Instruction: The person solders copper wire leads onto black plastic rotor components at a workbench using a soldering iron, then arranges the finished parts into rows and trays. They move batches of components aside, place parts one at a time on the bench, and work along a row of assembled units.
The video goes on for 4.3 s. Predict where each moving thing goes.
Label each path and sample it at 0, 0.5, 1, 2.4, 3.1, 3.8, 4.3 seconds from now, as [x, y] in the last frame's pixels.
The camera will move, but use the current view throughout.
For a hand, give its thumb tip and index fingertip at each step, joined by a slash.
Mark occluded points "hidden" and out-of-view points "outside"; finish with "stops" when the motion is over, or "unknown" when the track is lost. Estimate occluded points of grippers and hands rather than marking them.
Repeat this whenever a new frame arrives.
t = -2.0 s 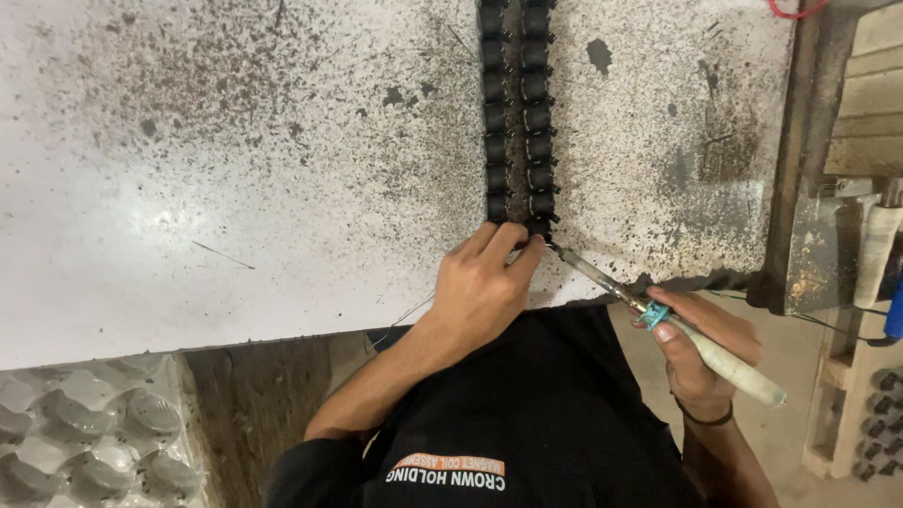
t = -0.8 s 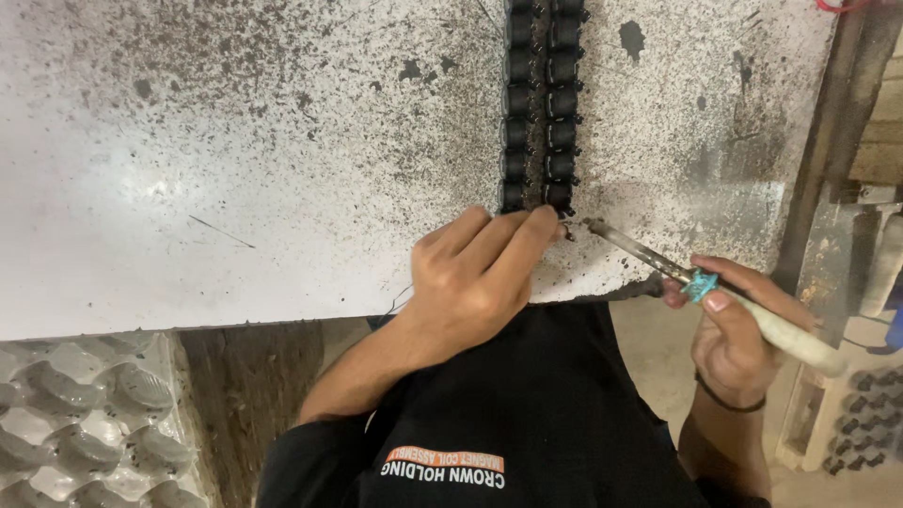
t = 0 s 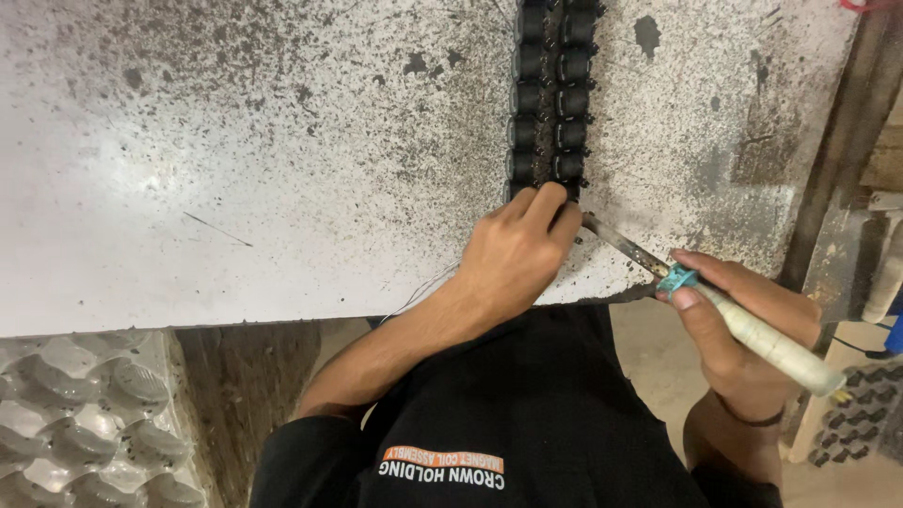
soldering iron with white handle: [680, 279] [700, 266] [694, 241] [715, 193] [729, 163] [714, 136] [729, 121]
thin solder wire: [423, 289] [426, 275] [443, 269] hidden hidden [432, 289] [428, 287]
left hand: [555, 236]/[566, 212] [558, 201]/[566, 181] [563, 204]/[574, 185] [557, 130]/[575, 106] [556, 146]/[574, 114] [565, 98]/[577, 80] [569, 57]/[593, 18]
right hand: [695, 292]/[694, 264] [717, 278]/[707, 247] [713, 250]/[714, 225] [735, 211]/[719, 180] [744, 173]/[731, 148] [730, 141]/[717, 116] [754, 126]/[738, 89]

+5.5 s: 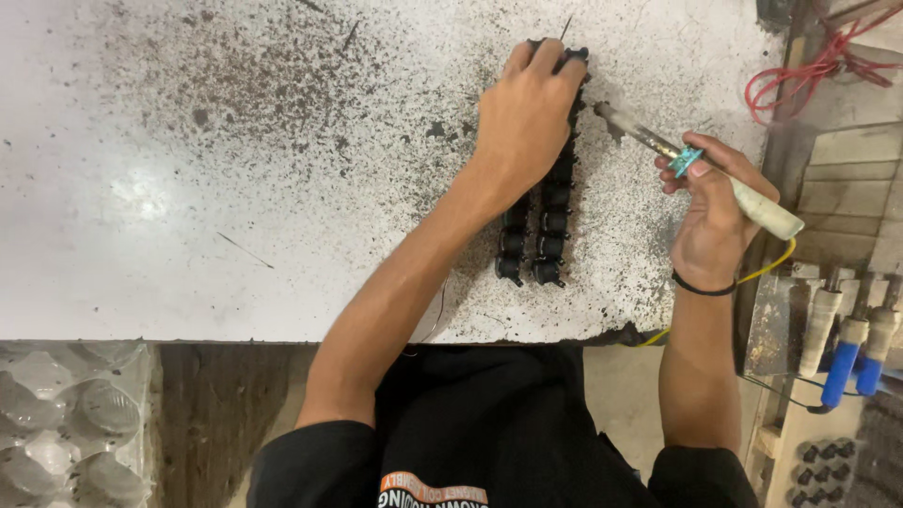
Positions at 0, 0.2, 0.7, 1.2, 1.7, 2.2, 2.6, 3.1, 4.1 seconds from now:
soldering iron with white handle: [686, 161] [679, 156] [679, 134] [693, 120] [680, 113] [677, 104] [663, 112] [647, 93] [650, 136]
thin solder wire: [442, 303] [441, 304] [447, 305] [435, 282] [434, 295] [431, 288] [418, 292] [420, 302] [415, 298]
left hand: [550, 92]/[567, 69] [549, 113]/[561, 101] [558, 115]/[574, 87] [557, 52]/[572, 40] [570, 80]/[577, 73] [560, 39]/[560, 39] [508, 62]/[528, 47] [532, 75]/[542, 63] [512, 87]/[530, 80]
right hand: [704, 169]/[692, 142] [699, 162]/[686, 135] [703, 141]/[689, 118] [711, 127]/[705, 102] [696, 118]/[690, 93] [693, 106]/[688, 85] [678, 115]/[671, 89] [657, 98]/[649, 73] [660, 140]/[656, 114]

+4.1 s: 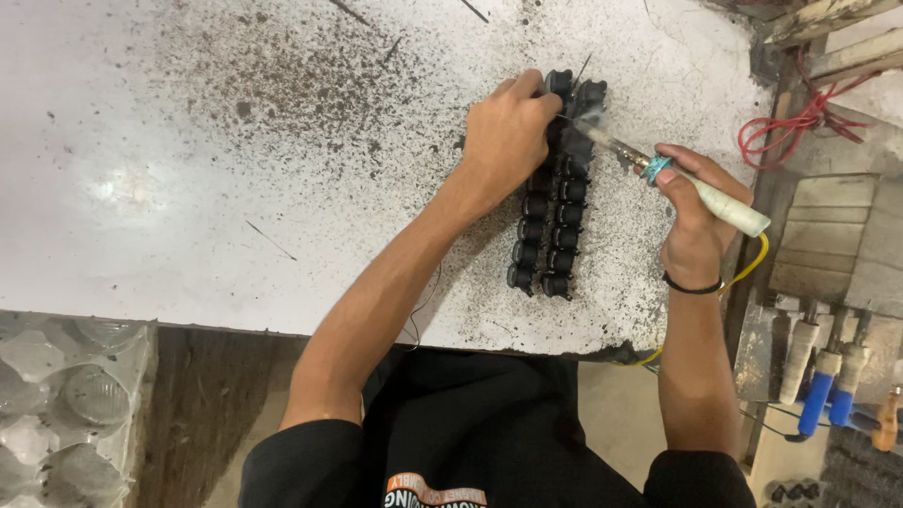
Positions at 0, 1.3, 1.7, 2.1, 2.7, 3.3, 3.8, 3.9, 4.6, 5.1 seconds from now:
soldering iron with white handle: [657, 169] [647, 192] [645, 182] [664, 196] [642, 212] [655, 225] [651, 223] [649, 220] [645, 207] [652, 209]
thin solder wire: [420, 306] [422, 300] [421, 308] [420, 303] [413, 325] [424, 312] [423, 318] [423, 318] [415, 339] [414, 340]
left hand: [531, 114]/[548, 110] [535, 135]/[549, 129] [543, 150]/[550, 144] [528, 124]/[540, 116] [532, 173]/[544, 164] [532, 159]/[534, 155] [527, 179]/[534, 173] [529, 174]/[538, 168] stops
right hand: [667, 174]/[664, 150] [656, 200]/[654, 173] [652, 187]/[650, 162] [670, 200]/[665, 175] [650, 221]/[648, 193] [666, 232]/[659, 208] [659, 233]/[659, 205] [657, 229]/[657, 200] [654, 217]/[651, 192] [660, 214]/[657, 188]

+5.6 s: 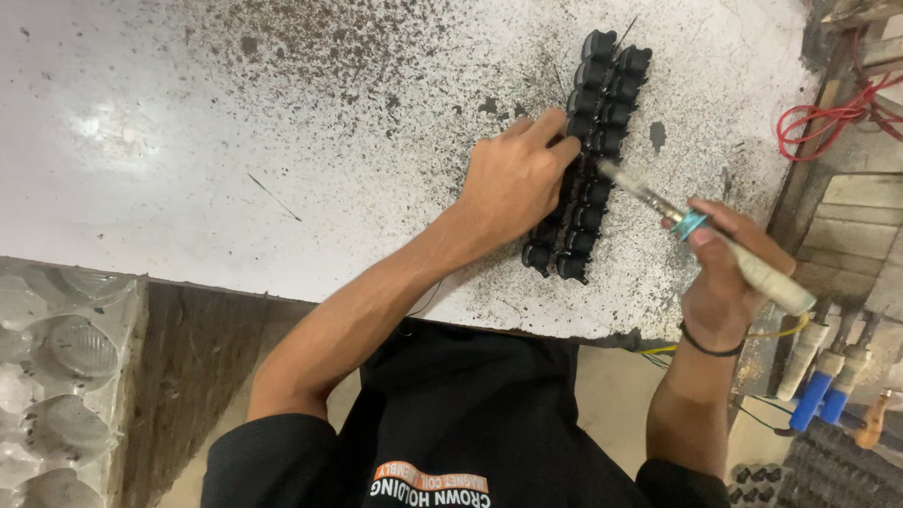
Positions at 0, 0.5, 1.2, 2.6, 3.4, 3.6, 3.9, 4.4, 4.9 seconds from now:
soldering iron with white handle: [690, 224] [676, 239] [697, 229] [660, 291] [657, 276] [671, 283] [648, 323] [643, 315] [666, 311]
left hand: [553, 163]/[562, 156] [554, 177]/[565, 171] [556, 174]/[555, 165] [530, 208]/[548, 199] [543, 234]/[556, 222] [542, 233]/[548, 218] [529, 272]/[542, 235] [531, 266]/[540, 248] [510, 259]/[537, 236]
right hand: [699, 234]/[697, 207] [686, 249]/[686, 224] [705, 241]/[699, 214] [673, 302]/[672, 271] [665, 279]/[664, 260] [688, 290]/[684, 267] [662, 333]/[670, 305] [652, 320]/[654, 295] [678, 319]/[670, 300]

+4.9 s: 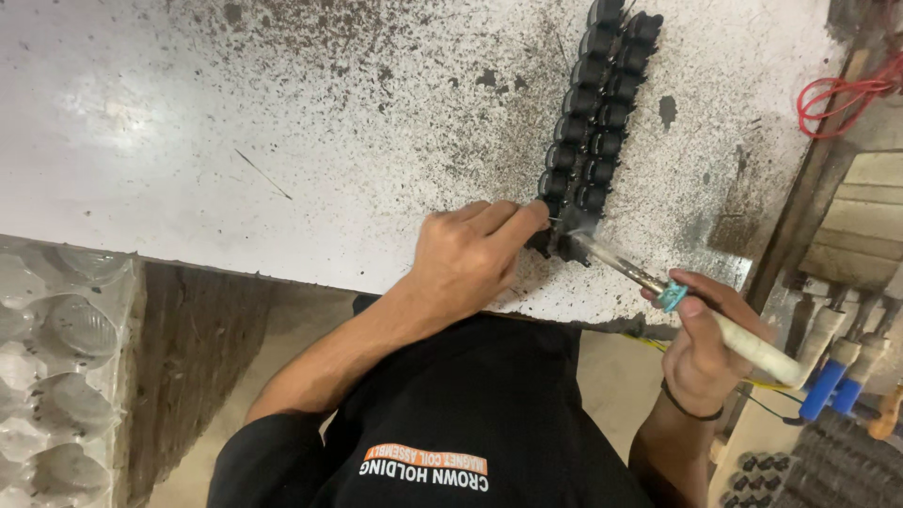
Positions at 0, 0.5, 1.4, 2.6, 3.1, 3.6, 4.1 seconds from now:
soldering iron with white handle: [672, 295] [633, 333] [652, 321] [585, 321] [596, 311] [597, 315] [604, 314]
left hand: [508, 240]/[536, 215] [516, 264]/[533, 243] [507, 266]/[531, 259] [511, 249]/[525, 235] stops
right hand: [684, 303]/[676, 283] [636, 340]/[643, 311] [663, 326]/[660, 298] [581, 330]/[597, 310] [596, 329]/[608, 299] [594, 328]/[611, 306] [596, 330]/[611, 305]

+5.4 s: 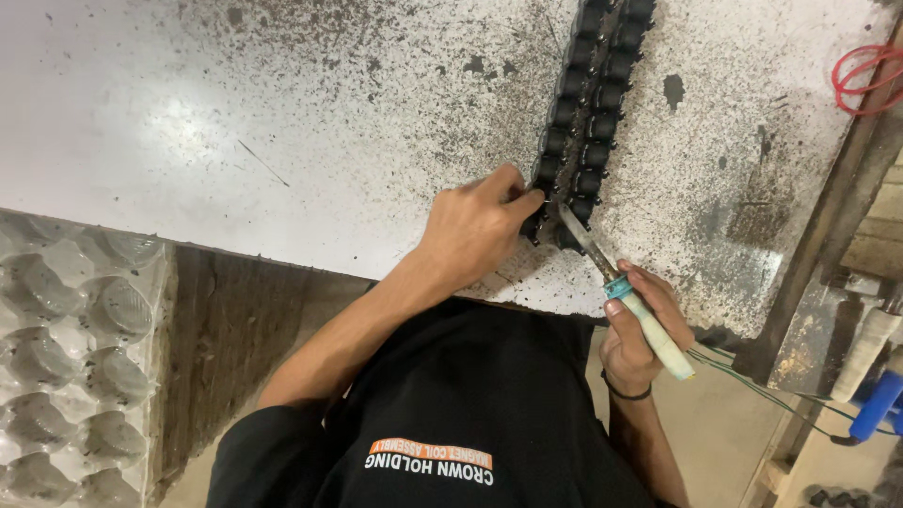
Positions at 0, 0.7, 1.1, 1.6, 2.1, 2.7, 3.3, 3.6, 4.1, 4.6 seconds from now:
soldering iron with white handle: [618, 286] [624, 282] [628, 284] [619, 287] [615, 288] [630, 263] [625, 259] [631, 255] stops
left hand: [514, 206]/[539, 191] [529, 216]/[535, 206] [529, 211]/[539, 201] [532, 208]/[543, 197] [530, 205]/[539, 194] [538, 169]/[564, 145] [534, 184]/[543, 177] [536, 185]/[540, 178] [540, 184]/[541, 182] [537, 176]/[544, 173]
right hand: [616, 308]/[634, 277] [625, 296]/[635, 265] [623, 302]/[634, 270] [623, 303]/[637, 271] [615, 300]/[629, 272] [628, 283]/[649, 248] [625, 279]/[644, 247] [630, 275]/[646, 241] stops

